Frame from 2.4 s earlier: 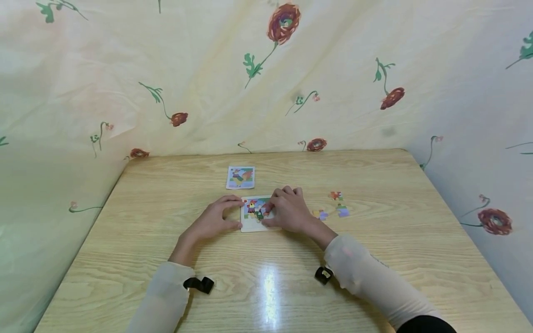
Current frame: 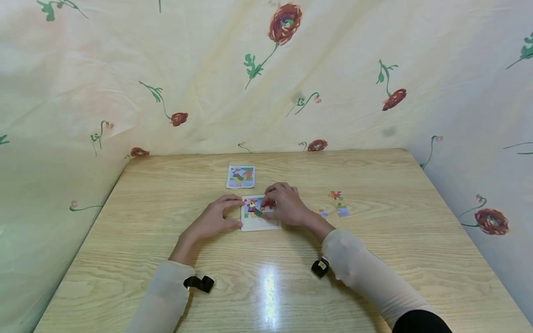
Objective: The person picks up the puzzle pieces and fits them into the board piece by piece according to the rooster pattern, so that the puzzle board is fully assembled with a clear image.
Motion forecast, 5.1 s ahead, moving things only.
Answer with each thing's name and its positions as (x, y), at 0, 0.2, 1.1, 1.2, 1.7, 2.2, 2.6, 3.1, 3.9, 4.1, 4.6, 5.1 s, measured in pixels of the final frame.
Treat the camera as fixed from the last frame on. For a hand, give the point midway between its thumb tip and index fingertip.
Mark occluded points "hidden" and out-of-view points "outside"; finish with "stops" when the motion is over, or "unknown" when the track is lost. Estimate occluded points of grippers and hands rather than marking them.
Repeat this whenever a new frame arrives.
orange rooster tail puzzle piece: (336, 195) (336, 195) (336, 195) (336, 195) (336, 195) (337, 199) (337, 197) (338, 197) (317, 198) (303, 204) (283, 209) (271, 215)
right hand: (270, 212) (270, 212) (268, 213) (268, 212) (301, 202) (346, 197) (351, 198) (350, 198) (331, 200) (317, 204) (296, 210) (284, 215)

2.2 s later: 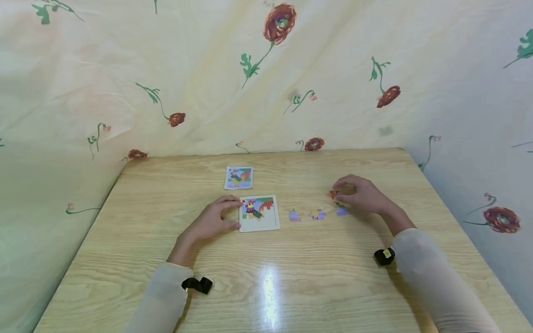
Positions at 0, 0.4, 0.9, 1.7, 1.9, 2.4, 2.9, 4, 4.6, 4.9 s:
orange rooster tail puzzle piece: (334, 195) (334, 194) (335, 193) (315, 194) (301, 201) (281, 207) (269, 212) stops
right hand: (343, 193) (348, 195) (347, 195) (329, 197) (315, 201) (294, 208) (282, 212) stops

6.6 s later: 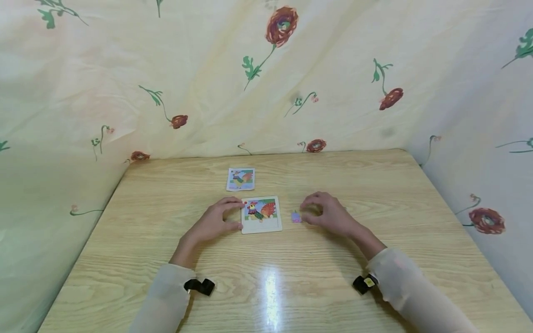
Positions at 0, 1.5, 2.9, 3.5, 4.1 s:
purple corner puzzle piece: (297, 217) (273, 217) (253, 229) stops
right hand: (310, 215) (286, 219) (264, 231) stops

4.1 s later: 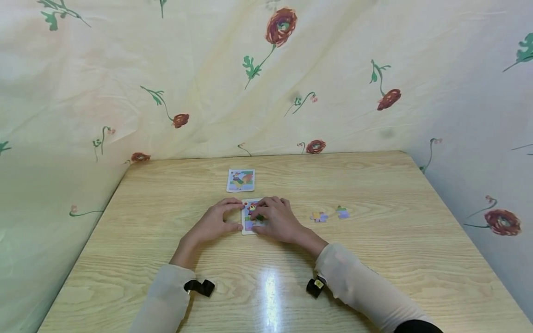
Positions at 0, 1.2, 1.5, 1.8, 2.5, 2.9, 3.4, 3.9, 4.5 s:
yellow and purple rooster feet puzzle piece: (319, 217) (319, 217) (319, 217) (319, 217) (319, 217) (319, 213) (319, 213) (312, 210) (280, 214)
right hand: (260, 225) (257, 223) (257, 222) (263, 217) (318, 209) (329, 213) (331, 214) (324, 211) (292, 215)

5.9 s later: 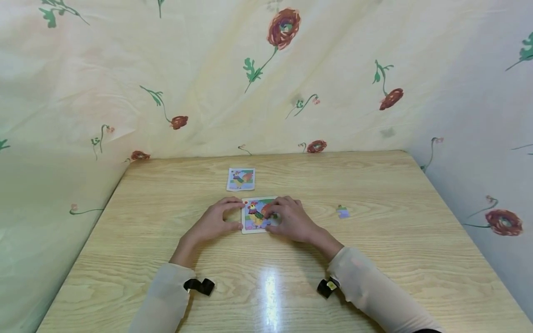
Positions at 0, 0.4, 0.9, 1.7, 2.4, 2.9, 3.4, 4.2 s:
right hand: (273, 225) (272, 225) (273, 230) (271, 228) (280, 222) (331, 207) (354, 207) (356, 210)

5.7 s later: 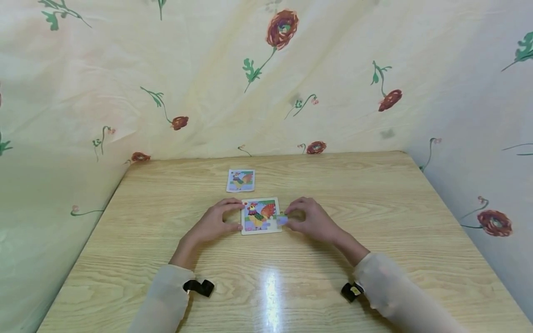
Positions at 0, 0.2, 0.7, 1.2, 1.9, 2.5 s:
lavender and green corner puzzle piece: (281, 219) (277, 221) (274, 222) stops
right hand: (294, 221) (289, 222) (286, 223) (284, 225) stops

